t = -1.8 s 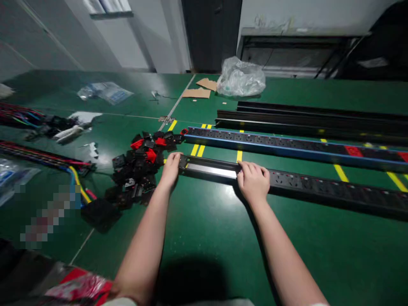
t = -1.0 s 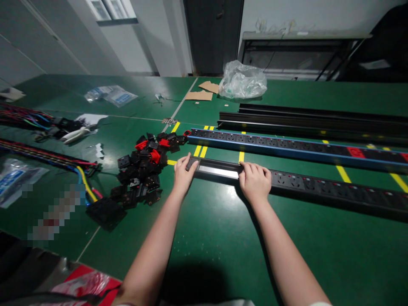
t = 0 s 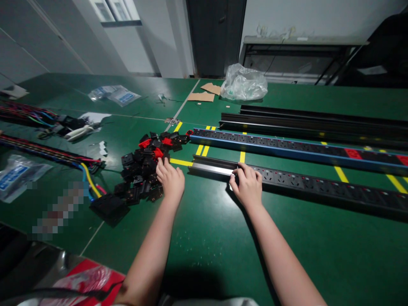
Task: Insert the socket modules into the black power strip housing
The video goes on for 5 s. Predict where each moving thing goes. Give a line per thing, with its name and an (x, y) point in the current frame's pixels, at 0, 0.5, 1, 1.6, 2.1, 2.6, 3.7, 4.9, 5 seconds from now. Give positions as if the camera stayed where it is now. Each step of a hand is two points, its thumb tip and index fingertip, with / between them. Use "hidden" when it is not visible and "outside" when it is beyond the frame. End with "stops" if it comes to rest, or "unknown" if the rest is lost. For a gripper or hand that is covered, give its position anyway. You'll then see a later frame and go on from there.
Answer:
black socket module: hidden (173, 156) (184, 158) (183, 156) (183, 160) (191, 161) (235, 169) hidden hidden
left hand: (179, 169)/(168, 158) (178, 160)/(178, 158) (186, 158)/(180, 153) (177, 152)/(178, 150) (175, 153)/(184, 154) (186, 154)/(192, 154) (179, 161)/(175, 154) (174, 155)/(174, 148) (170, 154)/(172, 149)
right hand: (233, 176)/(234, 174) (226, 178)/(232, 169) (238, 171)/(242, 163) (241, 171)/(242, 163) (243, 172)/(241, 163) (243, 172)/(242, 162) (226, 178)/(232, 167) (237, 169)/(239, 163) (237, 170)/(238, 163)

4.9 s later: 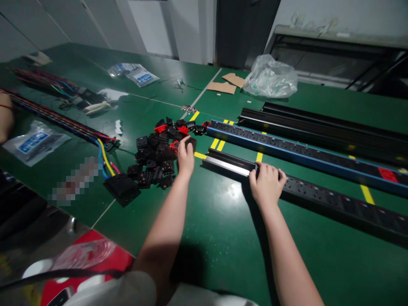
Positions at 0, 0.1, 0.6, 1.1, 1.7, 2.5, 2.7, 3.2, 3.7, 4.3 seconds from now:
black socket module: (191, 144) (192, 147) (199, 148) (205, 151) (213, 154) (229, 162) (233, 162) (255, 172) stops
left hand: (190, 144)/(190, 138) (186, 143)/(189, 138) (193, 141)/(196, 140) (198, 142)/(204, 146) (209, 151)/(211, 146) (199, 143)/(205, 147) (203, 146)/(208, 148) (204, 146)/(208, 148) (203, 146)/(202, 143) (205, 132)/(208, 124)
right hand: (255, 171)/(257, 165) (254, 171)/(256, 164) (260, 172)/(259, 164) (260, 172)/(258, 164) (259, 171)/(258, 163) (219, 177)/(221, 159) (214, 177)/(215, 162) (243, 178)/(249, 165) (241, 177)/(247, 165) (242, 176)/(246, 166)

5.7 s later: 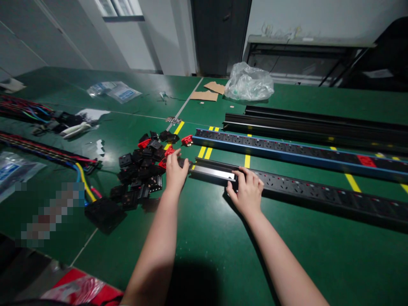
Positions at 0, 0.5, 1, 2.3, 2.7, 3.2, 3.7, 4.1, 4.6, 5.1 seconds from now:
black socket module: (182, 162) (187, 165) (189, 166) (210, 167) (228, 173) (230, 173) (231, 172) stops
red socket module: (187, 140) (187, 140) (187, 140) (187, 140) (187, 140) (189, 140) (189, 148) (187, 151) (182, 157) (185, 158)
left hand: (187, 160)/(184, 152) (187, 160)/(189, 156) (184, 157)/(185, 158) (189, 157)/(198, 162) (184, 154)/(187, 152) (192, 143)/(189, 140) (192, 150)/(187, 152) (195, 154)/(187, 145) (189, 154)/(183, 151) (180, 152)/(183, 151)
right hand: (231, 182)/(234, 173) (230, 182)/(233, 175) (230, 183)/(233, 175) (205, 188)/(206, 167) (222, 184)/(227, 167) (227, 176)/(232, 165) (229, 172)/(234, 167) stops

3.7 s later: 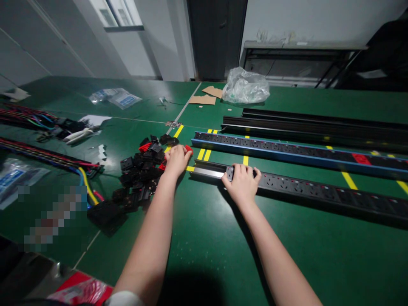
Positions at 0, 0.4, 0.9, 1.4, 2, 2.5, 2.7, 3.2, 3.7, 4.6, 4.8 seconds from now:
red socket module: (188, 150) (186, 153) (181, 159) (184, 160) (186, 164) (188, 165) (193, 166) (210, 169) (226, 172) stops
red socket module: (163, 166) (163, 166) (163, 166) (163, 166) (163, 166) (163, 166) (163, 166) (163, 166) (165, 165) (176, 165) (181, 164)
left hand: (191, 152)/(186, 154) (194, 156)/(187, 148) (188, 156)/(182, 153) (179, 154)/(182, 153) (177, 154)/(187, 157) (180, 155)/(189, 157) (189, 158)/(191, 161) (189, 156)/(196, 164) (179, 160)/(174, 155) (183, 158)/(177, 156) (176, 157)/(181, 159)
right hand: (228, 172)/(233, 168) (229, 173)/(233, 168) (231, 174)/(233, 167) (231, 173)/(233, 167) (231, 173)/(233, 166) (230, 173)/(233, 166) (231, 173)/(233, 166) (226, 175)/(227, 161) (222, 181)/(224, 177) (224, 178)/(227, 168) (224, 179)/(227, 169)

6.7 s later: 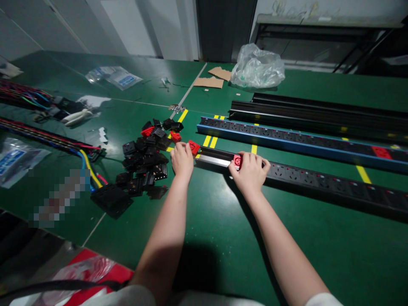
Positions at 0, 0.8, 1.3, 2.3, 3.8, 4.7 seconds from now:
red socket module: (193, 148) (185, 145) (193, 150) (195, 151) (230, 159) (233, 160)
red socket module: (175, 137) (175, 137) (175, 137) (175, 137) (176, 138) (188, 151)
left hand: (189, 145)/(187, 146) (180, 140)/(182, 138) (185, 141)/(192, 145) (189, 142)/(194, 144) (190, 142)/(186, 135) (195, 149)/(185, 148)

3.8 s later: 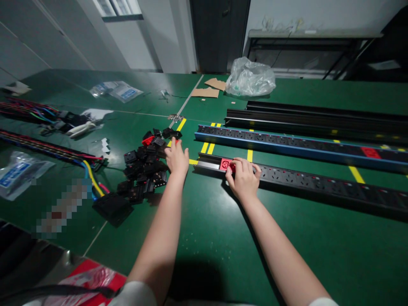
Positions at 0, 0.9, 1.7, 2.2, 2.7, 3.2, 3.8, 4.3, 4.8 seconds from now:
red socket module: (226, 165) (228, 165) (234, 166) stops
red socket module: (175, 146) (185, 158) (188, 157) (193, 158) (193, 160) (197, 159) (226, 165) stops
left hand: (188, 150)/(184, 143) (193, 156)/(184, 155) (184, 151)/(187, 149) (194, 154)/(194, 150) (189, 153)/(194, 153) (191, 154)/(196, 150) (188, 154)/(195, 159) (185, 160)/(172, 152) (187, 160)/(185, 152)
right hand: (230, 169)/(231, 164) (225, 164)/(230, 160) (233, 165)/(236, 162) (232, 165)/(235, 160) (232, 165)/(235, 160) (232, 165)/(235, 160) (208, 176)/(208, 162) (219, 174)/(223, 163) (220, 175)/(222, 164)

